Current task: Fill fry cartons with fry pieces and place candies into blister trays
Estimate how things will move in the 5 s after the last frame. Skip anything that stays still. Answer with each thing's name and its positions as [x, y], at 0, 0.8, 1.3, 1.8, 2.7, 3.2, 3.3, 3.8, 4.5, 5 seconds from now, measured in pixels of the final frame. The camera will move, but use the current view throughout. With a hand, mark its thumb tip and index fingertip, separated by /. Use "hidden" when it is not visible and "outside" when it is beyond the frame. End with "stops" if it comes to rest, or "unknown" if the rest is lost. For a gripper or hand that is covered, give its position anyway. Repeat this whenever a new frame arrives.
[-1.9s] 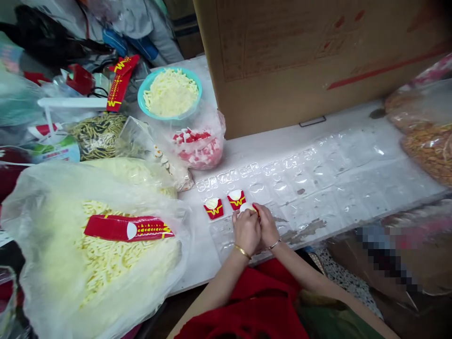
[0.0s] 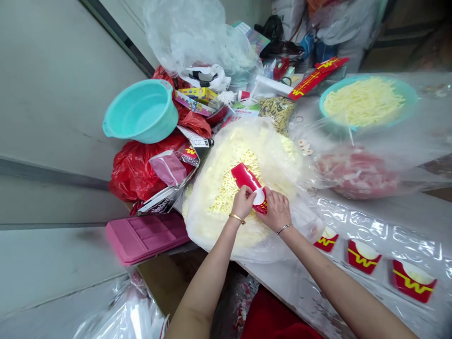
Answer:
red fry carton: [260, 200] [261, 231] [254, 222] [252, 221] [252, 223] [247, 218] [248, 220] [252, 224] [251, 221] [248, 221]
bunch of pale yellow fry pieces: hidden hidden [227, 211] [247, 213] hidden hidden hidden hidden hidden hidden
bunch of pale yellow fry pieces: hidden hidden hidden hidden hidden [240, 215] [245, 222] [251, 222] hidden hidden
left hand: [256, 194]/[253, 195] [233, 212]/[233, 204] [231, 206]/[229, 206] [248, 218]/[247, 213] [237, 204]/[235, 206] [240, 216]/[233, 218] [242, 221]/[236, 223] [252, 228]/[254, 233] [241, 199]/[239, 199] [229, 206]/[223, 210]
right hand: [257, 206]/[264, 186] [258, 239]/[266, 216] [251, 229]/[259, 207] [252, 229]/[256, 209] [249, 231]/[257, 211] [243, 226]/[249, 206] [245, 227]/[247, 208] [252, 232]/[252, 212] [248, 231]/[255, 211] [246, 230]/[253, 210]

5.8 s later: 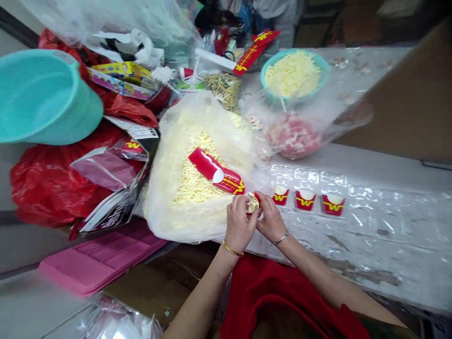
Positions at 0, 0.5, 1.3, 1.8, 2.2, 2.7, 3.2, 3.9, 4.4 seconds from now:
red fry carton: [253, 202] [317, 205] [359, 207] [358, 209] [362, 208] [363, 222] stops
red fry carton: hidden hidden hidden hidden hidden hidden [222, 183] [226, 220] [228, 211]
left hand: [258, 210]/[255, 202] [333, 221]/[338, 216] [379, 211]/[378, 215] [369, 207]/[375, 214] [366, 206]/[377, 207] [277, 191]/[276, 181] [216, 180]/[215, 181] [198, 212]/[200, 206] [203, 199]/[202, 201]
right hand: [253, 212]/[253, 193] [329, 216]/[332, 202] [371, 218]/[389, 206] [365, 214]/[380, 204] [372, 213]/[378, 201] [339, 219]/[349, 205] [221, 191]/[225, 170] [226, 229]/[223, 209] [224, 224]/[228, 197]

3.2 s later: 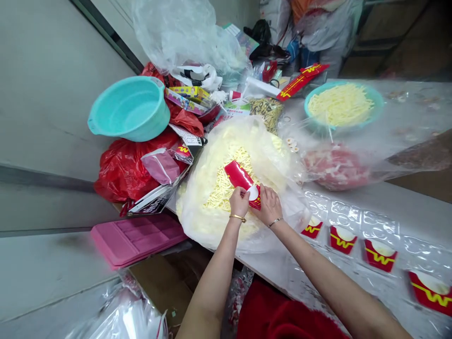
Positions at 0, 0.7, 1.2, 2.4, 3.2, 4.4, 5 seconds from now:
red fry carton: [254, 196] [248, 234] [252, 226] [242, 214] [242, 214] [243, 214] [238, 209]
left hand: [249, 192]/[247, 193] [226, 219]/[228, 213] [232, 207]/[231, 209] [240, 214]/[242, 218] [217, 200]/[216, 199] [217, 202]/[220, 200] [230, 202]/[231, 202]
right hand: [252, 204]/[260, 184] [250, 243]/[250, 222] [250, 238]/[258, 212] [243, 224]/[247, 205] [242, 224]/[249, 202] [244, 223]/[251, 204] [238, 218]/[245, 199]

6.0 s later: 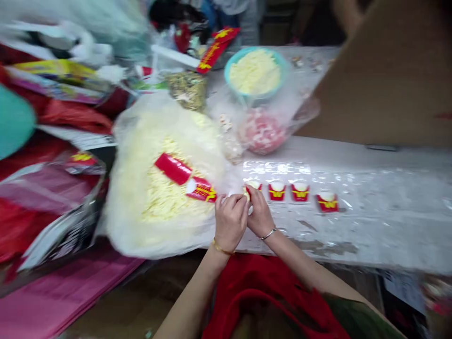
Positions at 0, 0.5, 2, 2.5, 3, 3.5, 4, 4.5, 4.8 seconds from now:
red fry carton: [246, 196] [374, 194] [362, 188] hidden hidden hidden hidden hidden hidden
red fry carton: hidden hidden hidden [198, 193] [183, 200] [202, 211] [198, 211] [186, 213] [187, 212]
left hand: [248, 205]/[251, 200] [367, 203]/[361, 206] [248, 189]/[245, 180] [192, 194]/[188, 194] [174, 202]/[171, 205] [170, 201]/[166, 197] [163, 205]/[161, 205] [178, 212]/[175, 206] [176, 212]/[180, 209]
right hand: [245, 203]/[246, 186] [357, 203]/[372, 190] unknown

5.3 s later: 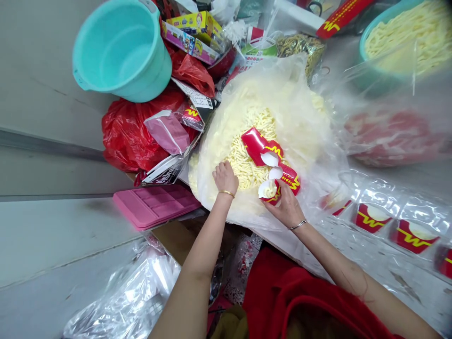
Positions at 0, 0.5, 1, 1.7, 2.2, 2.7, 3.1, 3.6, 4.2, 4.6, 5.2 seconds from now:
red fry carton: [270, 191] [267, 188] [263, 186] [269, 184] [264, 189] [267, 186] [263, 191] [269, 191] [272, 191] [272, 190] [299, 196]
bunch of pale yellow fry pieces: hidden [240, 174] [256, 176] hidden hidden hidden hidden hidden hidden hidden hidden
left hand: [233, 175]/[231, 165] [243, 175]/[239, 170] [252, 177]/[248, 170] [257, 179]/[261, 176] [257, 182]/[257, 182] [267, 194]/[266, 196] [256, 176]/[257, 170] [264, 187]/[264, 181] [267, 188]/[266, 187] [275, 199]/[275, 189] [312, 217]/[310, 211]
right hand: [264, 200]/[275, 179] [261, 197]/[271, 176] [257, 195]/[267, 173] [262, 193]/[273, 172] [255, 196]/[265, 179] [262, 195]/[268, 176] [258, 201]/[267, 179] [264, 199]/[273, 178] [264, 198]/[274, 177] [269, 199]/[274, 179] [301, 208]/[305, 187]

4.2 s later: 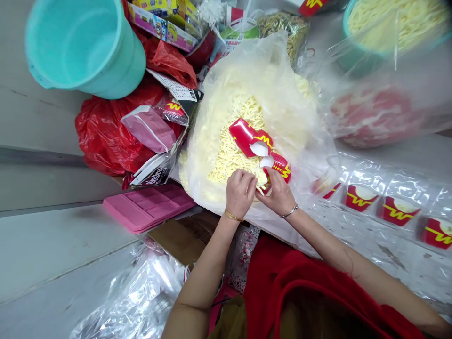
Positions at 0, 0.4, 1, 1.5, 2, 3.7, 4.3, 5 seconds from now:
red fry carton: [263, 182] [262, 180] [289, 184] outside outside hidden hidden hidden
red fry carton: hidden hidden hidden hidden hidden hidden [267, 161] [270, 198]
left hand: [257, 179]/[256, 179] [265, 189]/[265, 180] [302, 203]/[300, 197] outside outside [274, 182]/[273, 178] [250, 149]/[249, 152] [246, 178]/[244, 173]
right hand: [256, 190]/[263, 168] [260, 189]/[264, 170] [291, 195]/[294, 175] outside outside [435, 235]/[430, 221] [271, 166]/[270, 146] [265, 207]/[273, 183]

